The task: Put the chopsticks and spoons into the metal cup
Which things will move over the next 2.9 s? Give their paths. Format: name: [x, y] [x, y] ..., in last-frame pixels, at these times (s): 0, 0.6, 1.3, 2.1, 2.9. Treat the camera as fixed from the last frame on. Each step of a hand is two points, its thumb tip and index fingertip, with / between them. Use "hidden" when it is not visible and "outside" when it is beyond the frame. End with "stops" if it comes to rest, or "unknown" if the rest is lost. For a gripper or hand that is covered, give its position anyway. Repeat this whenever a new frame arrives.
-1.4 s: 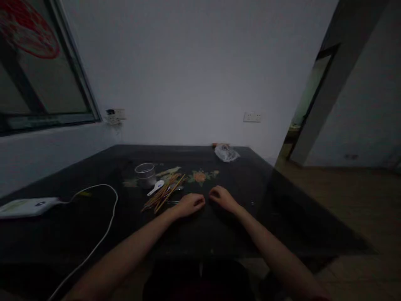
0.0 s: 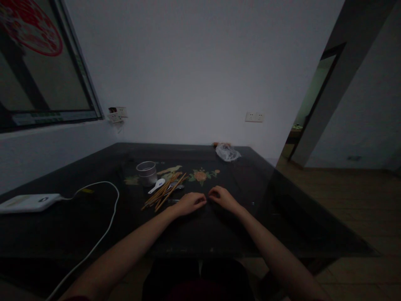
bunch of light wooden chopsticks: [161, 191] [161, 191] [161, 191] hidden [168, 183]
left hand: [205, 203]/[205, 204] [205, 203]/[205, 204] [205, 204]/[206, 204] [187, 182]/[189, 182] unknown
right hand: [211, 197]/[209, 196] [211, 197]/[209, 196] [211, 198]/[209, 196] [207, 197]/[203, 193] [169, 184]/[171, 176]

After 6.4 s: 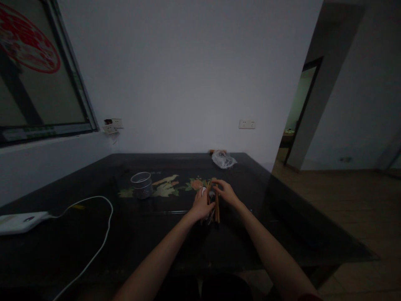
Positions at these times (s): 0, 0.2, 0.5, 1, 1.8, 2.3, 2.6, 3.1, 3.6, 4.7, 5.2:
metal cup: [142, 185] [142, 185] [143, 185] [143, 185] [165, 185] [190, 189] [193, 190] [194, 192] [191, 194] stops
bunch of brown wooden chopsticks: [217, 206] [209, 200] [209, 200] [209, 200] [209, 200] [209, 200] [209, 200] [209, 200] [209, 200] [209, 200] [209, 206]
right hand: [215, 187]/[212, 182] [213, 182]/[210, 175] [197, 175]/[197, 166] [151, 200]/[158, 181] unknown

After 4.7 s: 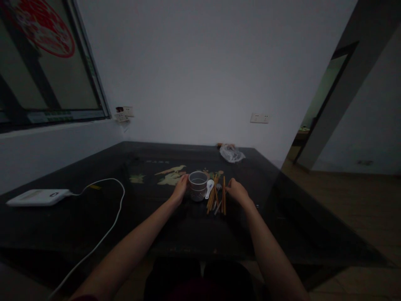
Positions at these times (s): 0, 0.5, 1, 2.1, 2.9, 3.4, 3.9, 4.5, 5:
left hand: [189, 174]/[192, 176] [188, 172]/[191, 174] [188, 172]/[192, 175] [220, 217]/[226, 212] [218, 215]/[222, 212] [216, 212]/[221, 211] [214, 206]/[220, 203] [216, 201]/[219, 201] [220, 209]/[224, 199]
right hand: [225, 187]/[228, 186] [222, 191]/[225, 187] [223, 194]/[223, 188] [221, 195]/[221, 191] [221, 193]/[220, 191] [220, 193]/[220, 190] [216, 189]/[220, 189] [217, 185]/[221, 185] [219, 186]/[222, 184]

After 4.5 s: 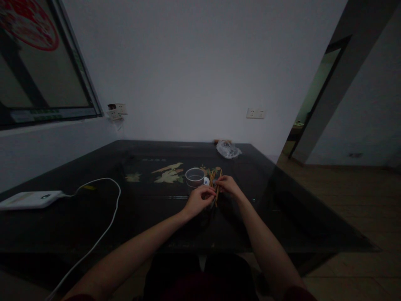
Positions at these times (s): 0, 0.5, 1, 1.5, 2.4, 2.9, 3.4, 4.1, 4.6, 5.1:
bunch of brown wooden chopsticks: [218, 187] [220, 185] [223, 180] [210, 173] [197, 181] [203, 179] [215, 144] [195, 159] stops
left hand: [214, 197]/[216, 197] [218, 204]/[221, 194] [216, 207]/[221, 202] [201, 181]/[203, 177] [200, 179]/[198, 180] [192, 172]/[191, 166] [199, 186]/[192, 166] [199, 184]/[193, 166] [199, 185]/[192, 166] [202, 179]/[205, 179]
right hand: [214, 181]/[218, 181] [216, 182]/[220, 180] [220, 176]/[224, 170] [206, 179]/[208, 175] [195, 188]/[194, 186] [199, 183]/[201, 181] [209, 149]/[211, 151] [193, 164]/[195, 164] [198, 159]/[202, 152] [217, 181]/[216, 182]

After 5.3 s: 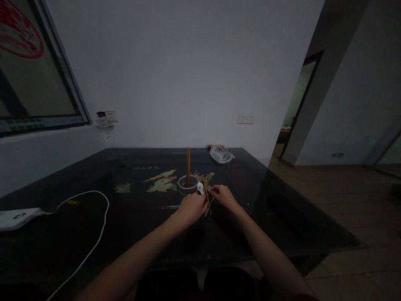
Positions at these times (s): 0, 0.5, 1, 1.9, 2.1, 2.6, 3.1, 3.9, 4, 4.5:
white soup spoon: [200, 189] [200, 189] [200, 189] [200, 189] [200, 189] [200, 189] [201, 189] [205, 186] [208, 184] [216, 185]
metal spoon: [209, 204] [210, 204] [210, 198] [222, 204] [223, 204] [222, 207] stops
left hand: [207, 201]/[204, 203] [203, 206]/[200, 207] [208, 208]/[204, 206] [212, 212]/[208, 212] [207, 209]/[205, 206] [203, 209]/[198, 209] stops
right hand: [211, 192]/[210, 193] [211, 196]/[211, 197] [211, 199]/[212, 197] [223, 197]/[221, 194] [224, 197]/[221, 195] [215, 192]/[215, 190] [205, 199]/[203, 195] [210, 186]/[210, 188] [213, 183]/[214, 185] [220, 186]/[219, 187]

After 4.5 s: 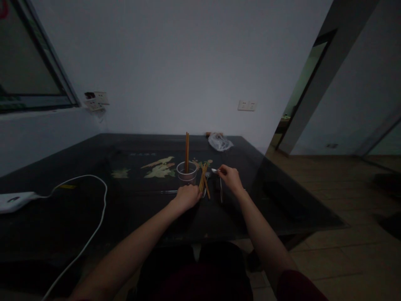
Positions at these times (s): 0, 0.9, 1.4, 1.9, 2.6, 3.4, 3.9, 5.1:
left hand: [202, 193]/[196, 194] [202, 192]/[196, 193] [204, 192]/[198, 192] [203, 192]/[197, 192] [204, 193]/[198, 193] [204, 191]/[198, 193] [204, 191]/[200, 194] [209, 183]/[207, 190]
right hand: [219, 172]/[218, 173] [218, 181]/[217, 179] [218, 179]/[217, 177] [208, 190]/[210, 189] [208, 191]/[211, 191] [207, 191]/[210, 190] [208, 191]/[210, 191] [209, 180]/[210, 185]

